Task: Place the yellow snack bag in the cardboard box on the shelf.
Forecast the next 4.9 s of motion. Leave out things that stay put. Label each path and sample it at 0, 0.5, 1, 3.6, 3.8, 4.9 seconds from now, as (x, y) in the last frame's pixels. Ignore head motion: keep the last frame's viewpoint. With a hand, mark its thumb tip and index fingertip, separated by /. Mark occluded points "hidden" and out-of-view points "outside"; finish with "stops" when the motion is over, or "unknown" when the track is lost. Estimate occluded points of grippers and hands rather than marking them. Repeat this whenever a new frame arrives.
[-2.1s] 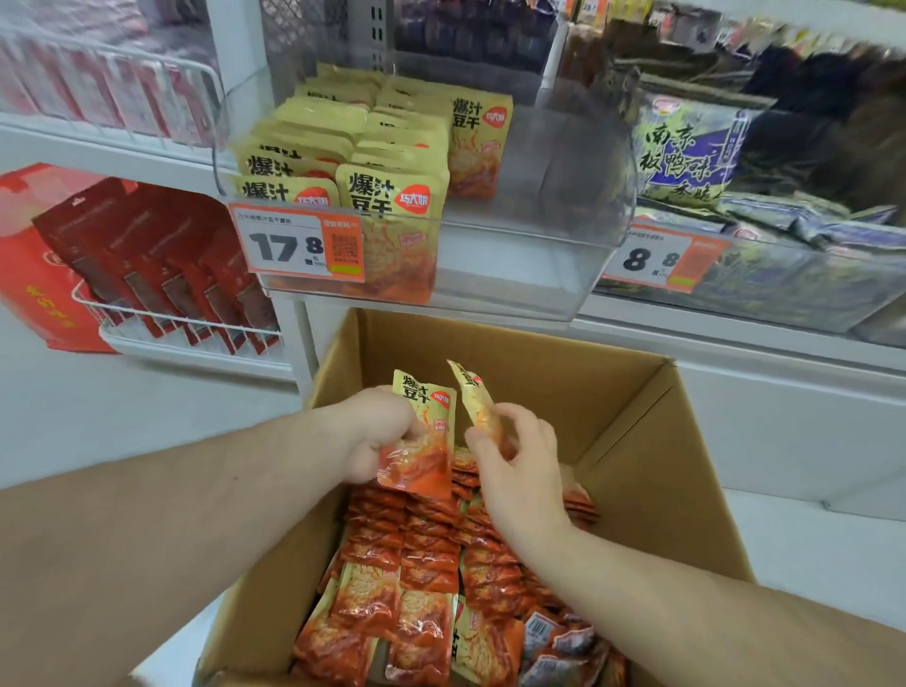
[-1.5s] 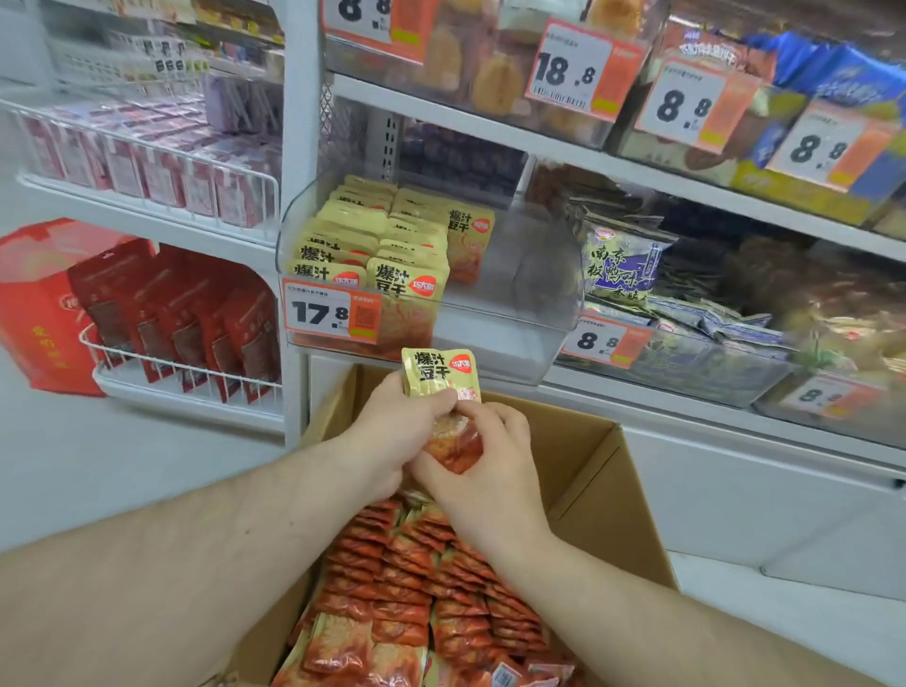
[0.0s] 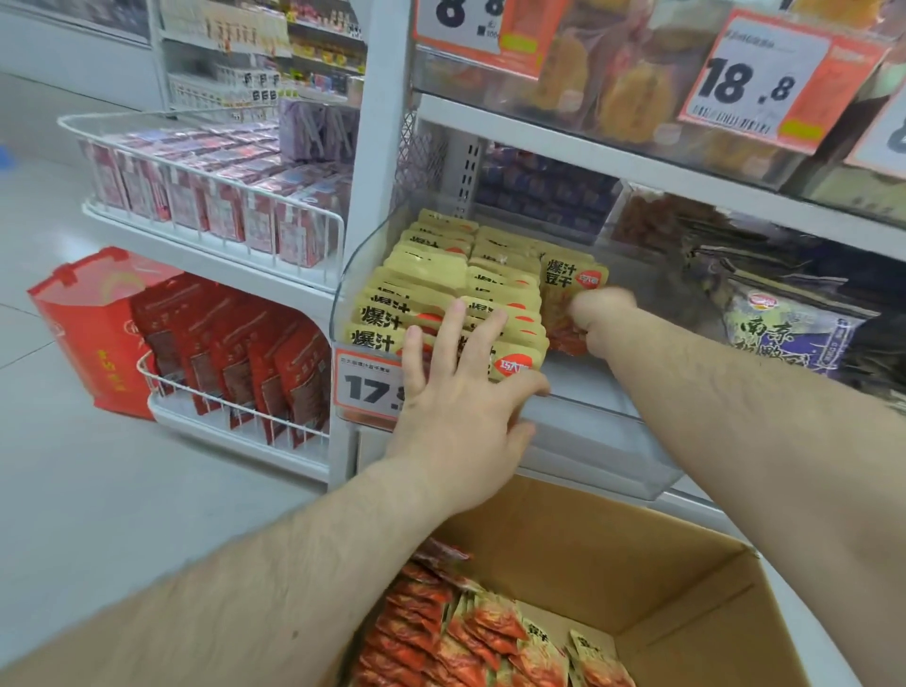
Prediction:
yellow snack bag: hidden hidden hidden (576, 653) (567, 631) (595, 522)
left hand: (539, 419)/(550, 382) (541, 417)/(555, 377) (544, 417)/(561, 367) (452, 616)/(464, 580) (432, 625)/(455, 584) (575, 510)/(589, 454)
right hand: (570, 300)/(569, 303) (566, 307)/(558, 303) (562, 307)/(561, 306) (558, 668)/(563, 661) (566, 659)/(565, 644) (575, 531)/(578, 487)

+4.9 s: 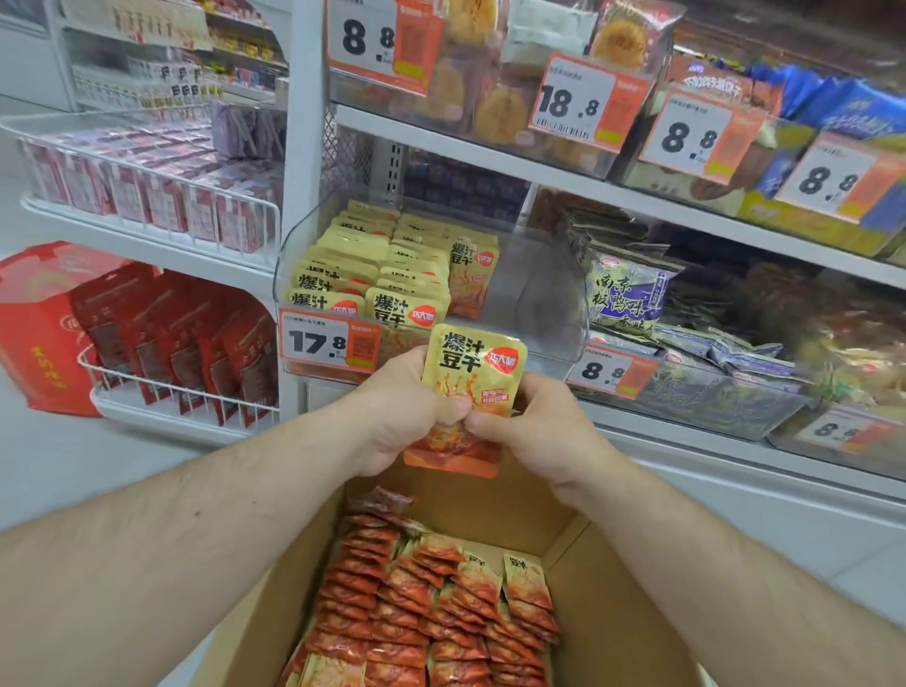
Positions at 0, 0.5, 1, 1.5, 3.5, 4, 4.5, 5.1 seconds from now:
yellow snack bag: (466, 399) (507, 266) (487, 273) (473, 279) stops
yellow snack bag: hidden hidden hidden hidden (451, 533) (431, 499) (419, 520) (420, 511)
yellow snack bag: (527, 582) (527, 582) (527, 582) (527, 582) hidden (522, 572) (514, 571) (468, 512)
left hand: (466, 409)/(476, 371) (430, 343)/(450, 302) (412, 358)/(454, 316) (412, 361)/(454, 317) (460, 518)/(447, 528) (426, 502)/(439, 485) (417, 528)/(425, 509) (420, 519)/(463, 490)
right hand: (465, 421)/(467, 392) (505, 282)/(509, 265) unknown

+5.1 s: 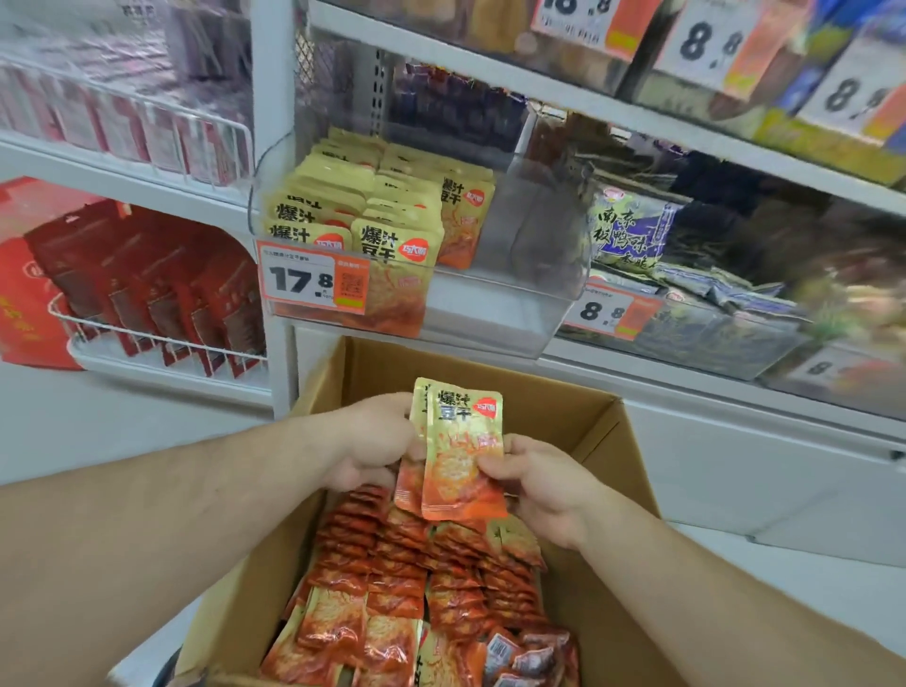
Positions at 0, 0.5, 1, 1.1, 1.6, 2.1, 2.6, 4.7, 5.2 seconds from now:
yellow snack bag: (464, 452) (473, 375) (510, 256) (525, 205) (473, 223) (470, 226) stops
yellow snack bag: hidden hidden hidden hidden hidden hidden hidden (431, 486) (412, 475)
yellow snack bag: hidden hidden hidden hidden hidden hidden hidden (506, 488) (509, 527)
left hand: (416, 459)/(460, 430) (468, 397)/(477, 355) (458, 271)/(443, 231) (431, 263)/(440, 221) (412, 309)/(448, 244) (411, 311)/(448, 245) (409, 313)/(447, 246) (440, 485)/(426, 489) (412, 480)/(412, 467)
right hand: (475, 465)/(471, 457) (482, 394)/(499, 372) (514, 276)/(507, 267) (529, 229)/(527, 214) (474, 234)/(481, 229) (450, 237)/(471, 232) (468, 230)/(465, 232) (491, 473)/(501, 498) (496, 493)/(508, 510)

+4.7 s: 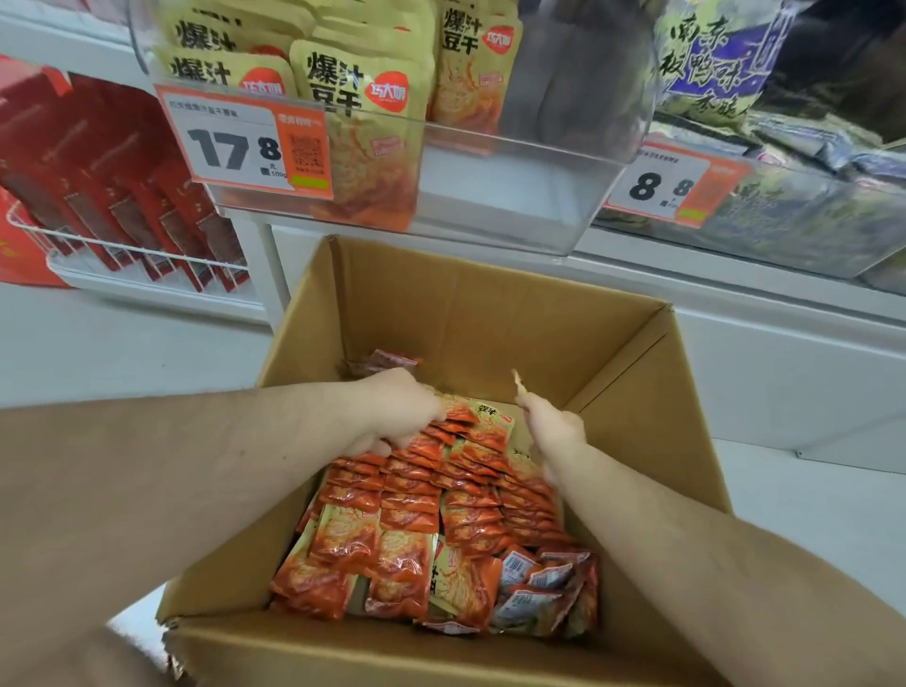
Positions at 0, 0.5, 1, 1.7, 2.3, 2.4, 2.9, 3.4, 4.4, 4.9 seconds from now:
yellow snack bag: (436, 411) (413, 400) (385, 406) (423, 348) hidden hidden hidden hidden hidden hidden
yellow snack bag: (525, 411) (527, 451) (527, 464) (491, 346) (504, 263) (507, 243) (498, 59) (479, 85) stops
yellow snack bag: hidden hidden hidden hidden hidden hidden hidden hidden (522, 491) (521, 462)
left hand: (446, 410)/(432, 414) (412, 405)/(414, 390) (389, 413)/(394, 387) (457, 360)/(490, 309) (500, 269)/(519, 206) (510, 242)/(523, 187) (425, 189)/(463, 113) (414, 205)/(451, 159) (474, 382)/(488, 366) (445, 399)/(453, 395)
right hand: (508, 395)/(520, 420) (514, 415)/(528, 432) (545, 463)/(549, 459) (496, 373)/(510, 367) (509, 257)/(502, 250) (509, 237)/(501, 233) (488, 65)/(498, 41) (463, 89)/(481, 95) (510, 387)/(506, 389) (514, 485)/(530, 482)

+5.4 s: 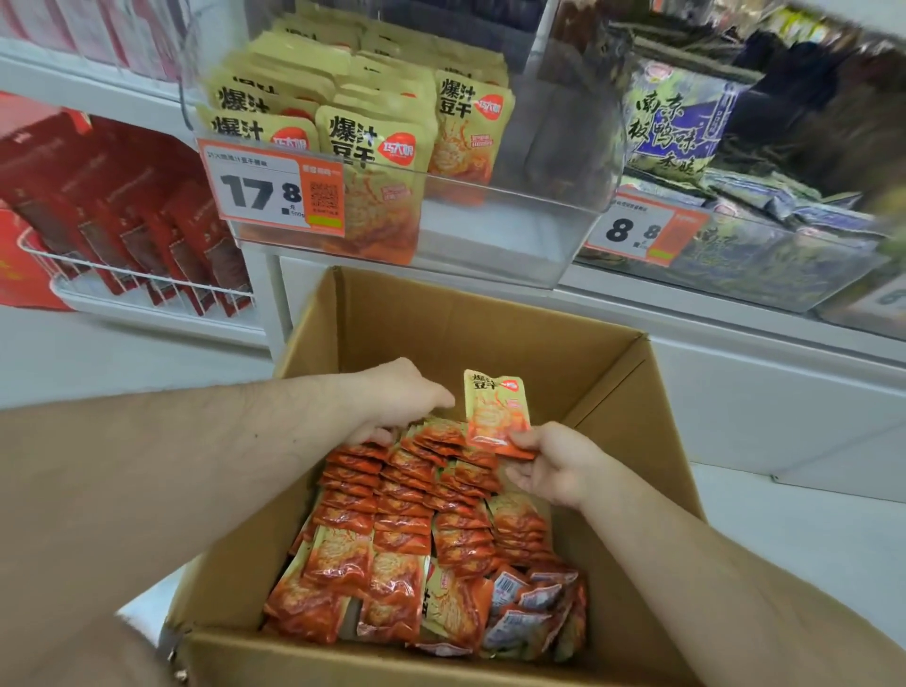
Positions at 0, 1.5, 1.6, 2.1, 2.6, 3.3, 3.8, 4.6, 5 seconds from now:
yellow snack bag: (497, 414) (440, 399) (435, 394) (455, 302) (554, 60) (480, 156) (476, 144) (469, 147) (469, 147)
yellow snack bag: (429, 425) (399, 384) hidden hidden hidden hidden hidden hidden hidden
yellow snack bag: hidden hidden hidden hidden hidden (451, 438) (451, 438) (479, 461) (494, 462)
left hand: (454, 400)/(438, 401) (384, 419)/(448, 392) (408, 417)/(461, 389) (464, 323)/(491, 278) (417, 192)/(423, 155) (398, 250)/(432, 224) (407, 243)/(435, 219) unknown
right hand: (504, 442)/(498, 434) (473, 423)/(472, 415) (472, 420)/(473, 411) (459, 312)/(477, 268) (561, 84)/(564, 47) (463, 160)/(482, 158) (476, 169)/(476, 170) (485, 455)/(496, 461) (503, 470)/(507, 469)

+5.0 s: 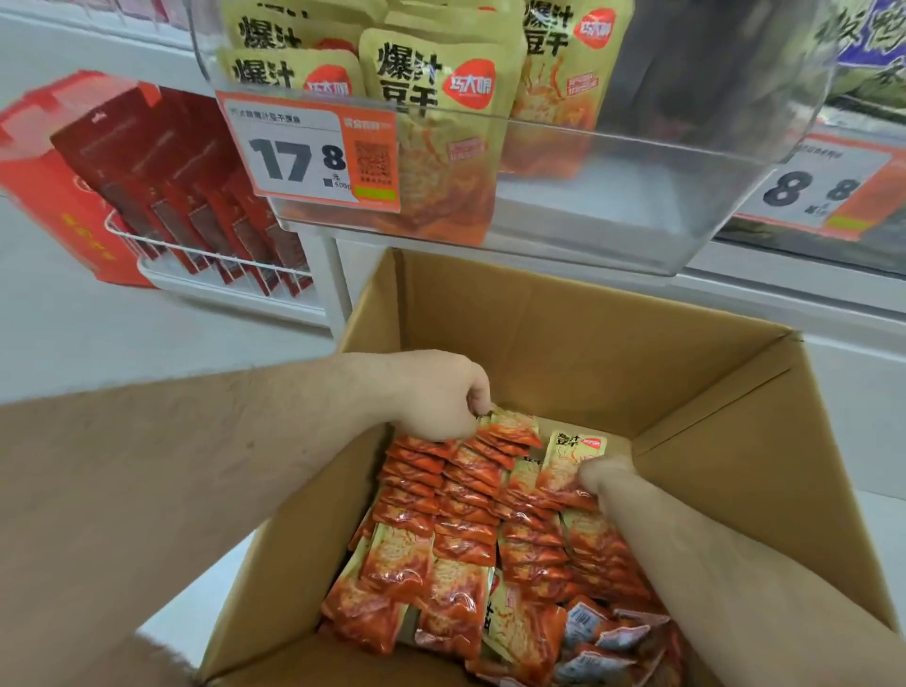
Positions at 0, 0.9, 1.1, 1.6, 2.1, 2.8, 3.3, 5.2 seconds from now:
yellow snack bag: (505, 425) (443, 414) (434, 414) (448, 377) hidden hidden hidden hidden
yellow snack bag: (571, 467) (534, 484) (534, 482) (568, 419) (557, 354) outside (576, 88) (564, 92)
left hand: (470, 427)/(484, 416) (460, 418)/(458, 391) (453, 415)/(451, 392) (437, 398)/(459, 375) (550, 371)/(567, 303) (539, 167)/(551, 5) (478, 262)/(516, 128) (496, 457)/(504, 451)
right hand: (581, 478)/(585, 476) (531, 475)/(544, 489) (532, 484)/(554, 488) (578, 451)/(573, 427) (568, 390)/(590, 381) outside (574, 114)/(587, 99) (575, 498)/(618, 504)

